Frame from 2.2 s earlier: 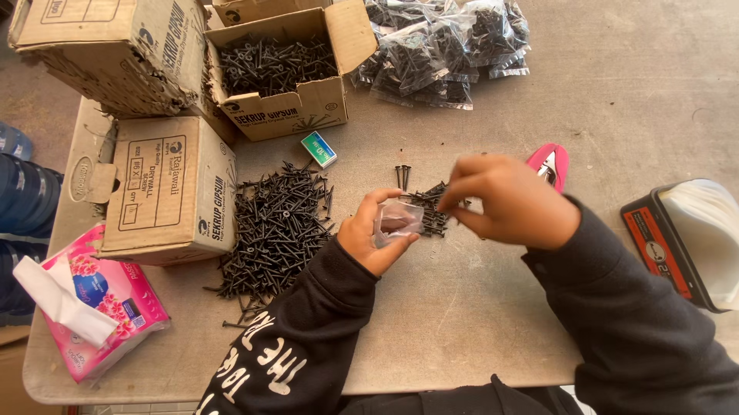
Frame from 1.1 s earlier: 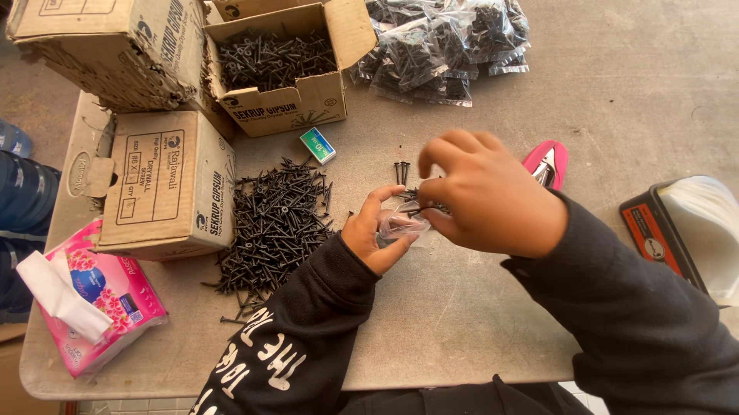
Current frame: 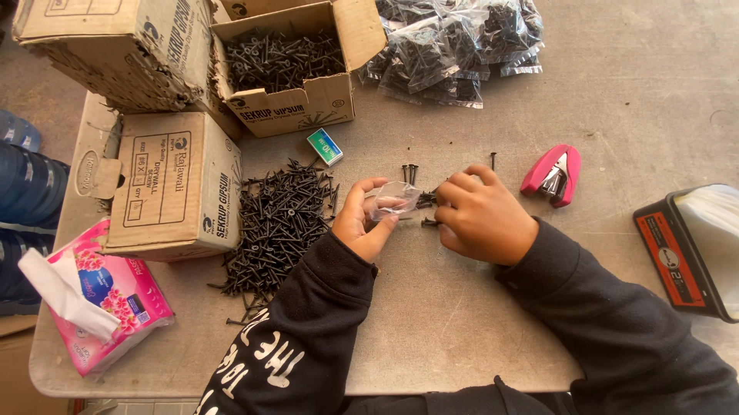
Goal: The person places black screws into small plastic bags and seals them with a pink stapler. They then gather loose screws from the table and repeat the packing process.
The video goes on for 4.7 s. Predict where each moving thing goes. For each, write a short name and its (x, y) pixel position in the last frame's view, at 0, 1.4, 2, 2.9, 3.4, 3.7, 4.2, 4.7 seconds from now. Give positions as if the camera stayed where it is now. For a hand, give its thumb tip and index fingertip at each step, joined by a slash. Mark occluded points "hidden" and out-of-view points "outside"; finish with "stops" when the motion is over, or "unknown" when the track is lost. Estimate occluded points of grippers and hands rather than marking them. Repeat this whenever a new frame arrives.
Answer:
small clear plastic bag: (394, 202) (403, 210) (399, 200) (409, 209) (405, 216) (411, 215) (408, 202) (400, 216)
pair of black screws: (410, 174) (410, 174) (412, 180) (415, 190) (415, 205) hidden hidden hidden
left hand: (394, 217)/(385, 184) (395, 221)/(393, 191) (390, 220)/(390, 174) (405, 223)/(395, 178) (409, 227)/(398, 182) (411, 230)/(395, 178) (415, 236)/(388, 173) (395, 230)/(394, 187)
right hand: (441, 225)/(450, 219) (425, 173)/(414, 167) (427, 183)/(426, 175) (430, 194)/(437, 190) (420, 213)/(424, 207) (418, 224)/(406, 206) (428, 204)/(414, 181) (432, 149)/(422, 151)

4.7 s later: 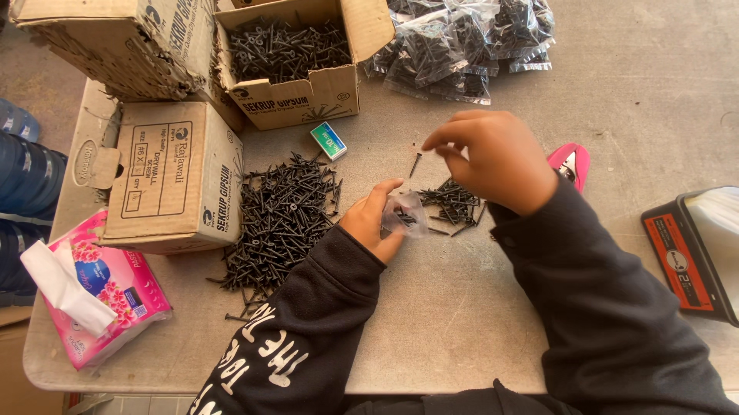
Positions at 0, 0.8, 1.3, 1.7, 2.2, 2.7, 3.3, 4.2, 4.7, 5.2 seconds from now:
left hand: (399, 229)/(399, 185) (398, 226)/(394, 181) (407, 228)/(399, 182) (414, 226)/(399, 188) (413, 227)/(402, 191) (414, 233)/(401, 187) (412, 228)/(403, 193) (422, 234)/(414, 206) (421, 234)/(411, 203) (418, 233)/(410, 202)
right hand: (439, 148)/(429, 149) (426, 200)/(429, 200) (429, 202)/(431, 202) (406, 197)/(401, 193) (409, 210)/(411, 211) (414, 221)/(410, 207) (444, 231)/(450, 217) (420, 223)/(418, 220) (459, 202)/(457, 196) (446, 198)/(447, 196)

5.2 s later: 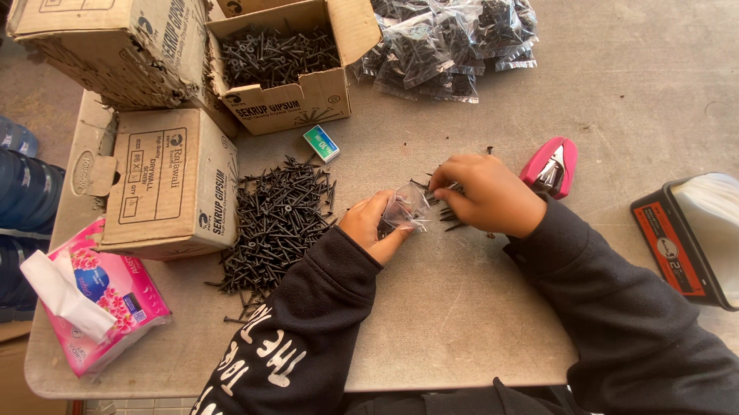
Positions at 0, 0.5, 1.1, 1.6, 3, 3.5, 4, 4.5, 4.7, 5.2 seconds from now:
small clear plastic bag: (405, 209) (402, 215) (403, 211) (405, 218) (405, 216) (409, 239) (426, 228) (418, 224) (417, 234) (422, 233)
black screw: (432, 190) (405, 198) hidden hidden hidden hidden hidden hidden hidden hidden
pinch of black screws: hidden hidden hidden hidden (410, 192) (415, 205) (420, 219) (422, 228) hidden hidden
left hand: (411, 228)/(402, 198) (413, 227)/(403, 201) (414, 233)/(402, 196) (409, 222)/(406, 220) (401, 207)/(399, 210) (416, 221)/(412, 227) (423, 231)/(417, 236) (407, 226)/(408, 230) (401, 230)/(401, 226) (405, 234)/(414, 230)
right hand: (437, 193)/(438, 191) (416, 202)/(413, 194) (409, 215)/(403, 196) (436, 213)/(432, 200) (411, 193)/(412, 190) (412, 223)/(407, 225) (438, 206)/(427, 218) (443, 225)/(430, 224) (440, 165)/(433, 162) (443, 194)/(446, 183)

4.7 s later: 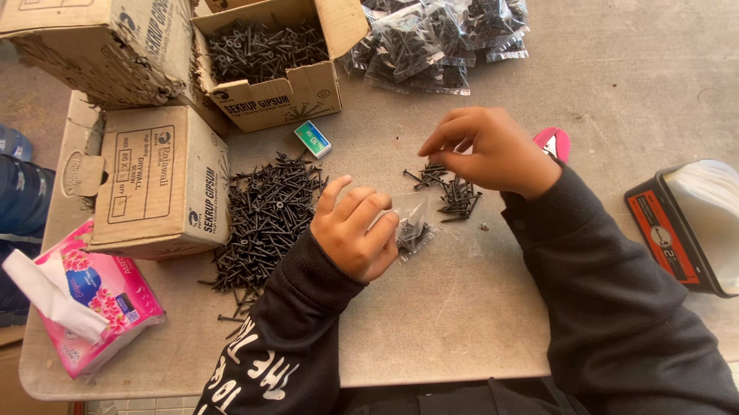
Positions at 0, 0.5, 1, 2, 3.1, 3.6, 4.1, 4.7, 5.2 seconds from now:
small clear plastic bag: (410, 228) (415, 227) (407, 227) (402, 210) (392, 199) (395, 204) (394, 205) (394, 202) (394, 197)
pinch of black screws: hidden (433, 181) (427, 188) (399, 203) hidden hidden hidden hidden hidden
pinch of black screws: hidden hidden hidden hidden (407, 174) (398, 178) (390, 186) hidden hidden
left hand: (393, 224)/(393, 220) (397, 228)/(406, 224) (389, 217)/(400, 215) (393, 215)/(400, 215) (382, 208)/(384, 206) (386, 210)/(389, 210) (387, 208)/(388, 209) stops
right hand: (431, 159)/(424, 156) (437, 188)/(440, 177) (437, 189)/(435, 184) (409, 202)/(413, 198) (425, 188)/(424, 181) (403, 180)/(399, 179) (396, 189)/(396, 188) (416, 167)/(413, 162) (418, 184)/(428, 179)

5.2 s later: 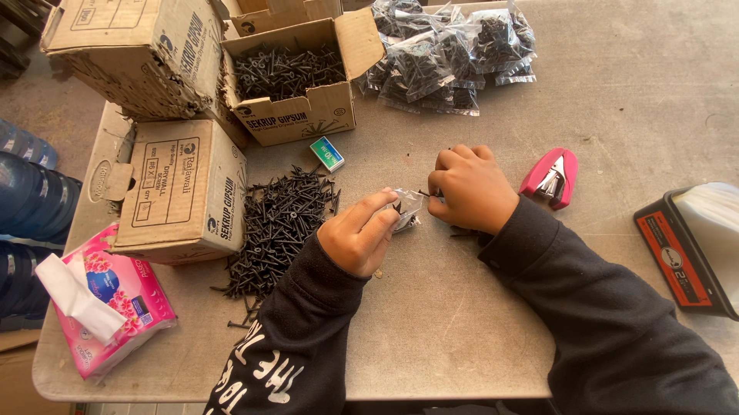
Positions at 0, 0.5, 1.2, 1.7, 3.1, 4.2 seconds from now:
small clear plastic bag: (405, 210) (407, 214) (405, 218) (426, 217) (415, 216) (417, 216)
black screw: (426, 194) (413, 183) hidden hidden hidden hidden
left hand: (397, 218)/(397, 218) (399, 219)/(402, 222) (413, 230)/(415, 233) (412, 225)/(414, 224) (407, 228)/(409, 229) (406, 230)/(407, 230)
right hand: (429, 199)/(438, 195) (422, 194)/(419, 188) (414, 229)/(419, 217) (459, 189)/(455, 184) (454, 191)/(443, 182) (447, 192)/(446, 189)

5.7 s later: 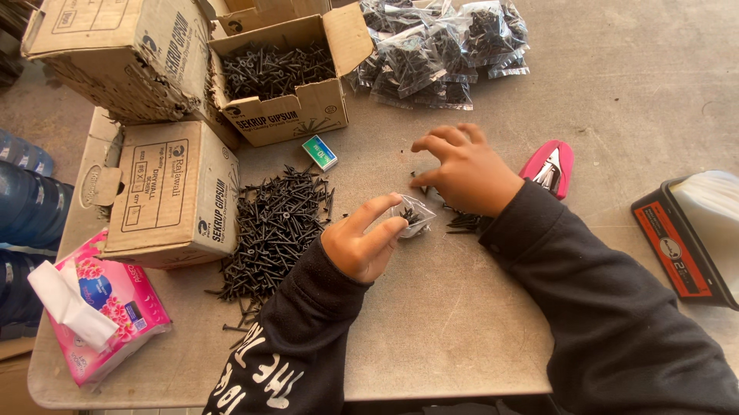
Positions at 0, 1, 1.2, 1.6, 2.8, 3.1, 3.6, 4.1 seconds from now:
small clear plastic bag: (412, 217) (399, 229) (405, 224) (433, 246) (449, 215) stops
black screw: (419, 182) (415, 216) (415, 223) hidden hidden hidden hidden hidden
left hand: (399, 227)/(400, 227) (409, 234)/(410, 240) (411, 236)/(407, 239) (425, 234)/(418, 237) (438, 224)/(441, 223) (439, 228)/(441, 230) stops
right hand: (434, 181)/(420, 182) (419, 233)/(418, 228) (428, 223)/(433, 216) (444, 234)/(435, 232) (477, 198)/(473, 201) (462, 207)/(458, 192) (469, 209)/(466, 208) (480, 178)/(471, 169)

